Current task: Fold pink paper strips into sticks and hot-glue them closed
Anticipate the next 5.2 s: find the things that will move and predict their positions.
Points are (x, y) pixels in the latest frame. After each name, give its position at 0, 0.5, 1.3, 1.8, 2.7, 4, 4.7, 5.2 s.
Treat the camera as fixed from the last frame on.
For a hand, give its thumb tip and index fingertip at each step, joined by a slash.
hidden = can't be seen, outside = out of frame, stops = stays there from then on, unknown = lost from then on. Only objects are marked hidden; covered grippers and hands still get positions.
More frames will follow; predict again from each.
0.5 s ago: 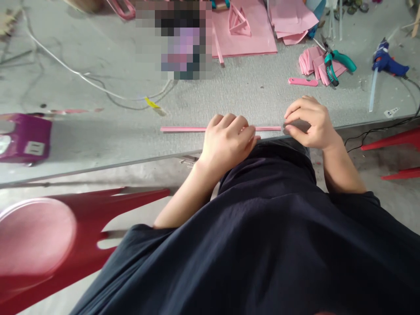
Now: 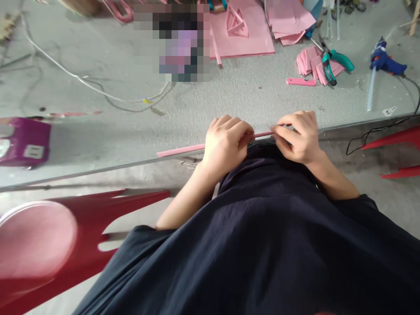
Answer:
long folded pink paper strip: (219, 144) (217, 143) (219, 141) (245, 156) (256, 156) (265, 143) (270, 127) (253, 88)
left hand: (248, 132)/(251, 138) (248, 135)/(253, 141) (251, 143)/(255, 139) (255, 146)/(256, 150) (265, 157)/(266, 151) (249, 157)/(248, 168) (260, 138)/(260, 150) (252, 90)/(255, 98)
right hand: (273, 134)/(270, 134) (269, 138)/(260, 134) (276, 142)/(270, 132) (288, 147)/(283, 131) (300, 99)/(287, 124) (293, 119)/(286, 116) (297, 109)/(288, 105) (388, 77)/(397, 55)

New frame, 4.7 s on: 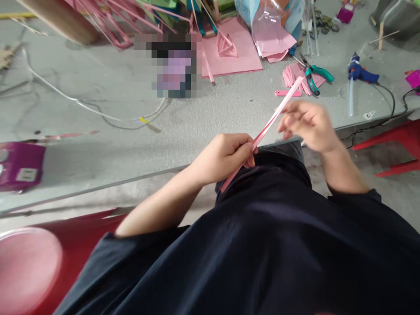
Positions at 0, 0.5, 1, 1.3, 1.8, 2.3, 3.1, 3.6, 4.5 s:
long folded pink paper strip: (261, 136) (245, 102) (231, 90) (222, 88) stops
blue hot glue gun: (361, 72) (361, 73) (378, 22) (262, 21) (255, 57) (257, 60) (259, 60) (258, 61) (255, 65)
left hand: (253, 147)/(253, 158) (243, 103)/(247, 110) (229, 87)/(234, 94) (222, 85)/(226, 88) (223, 87)/(225, 90) (221, 87)/(226, 89) (221, 90)/(226, 93) stops
right hand: (283, 119)/(276, 116) (365, 85)/(371, 65) (353, 27)/(346, 38) (255, 10)/(259, 61) (248, 54)/(258, 82) (244, 58)/(258, 87) (246, 62)/(261, 86) (249, 61)/(263, 85) (249, 71)/(260, 87)

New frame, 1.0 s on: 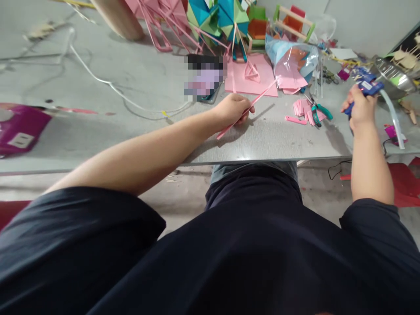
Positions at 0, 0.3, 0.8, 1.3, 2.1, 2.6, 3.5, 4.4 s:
long folded pink paper strip: (249, 108) (241, 104) stops
blue hot glue gun: (365, 88) (291, 72) (278, 91) (279, 93) (280, 93) (279, 94) (278, 97) (272, 104)
left hand: (247, 105)/(251, 112) (241, 102)/(245, 106) (242, 104)/(243, 107) (240, 104)/(244, 106) (239, 106)/(244, 109) stops
right hand: (348, 86)/(343, 92) (286, 64)/(278, 93) (271, 86)/(272, 107) (267, 88)/(271, 110) (267, 91)/(273, 110) (270, 91)/(275, 110) (269, 98)/(273, 110) (261, 108)/(268, 114)

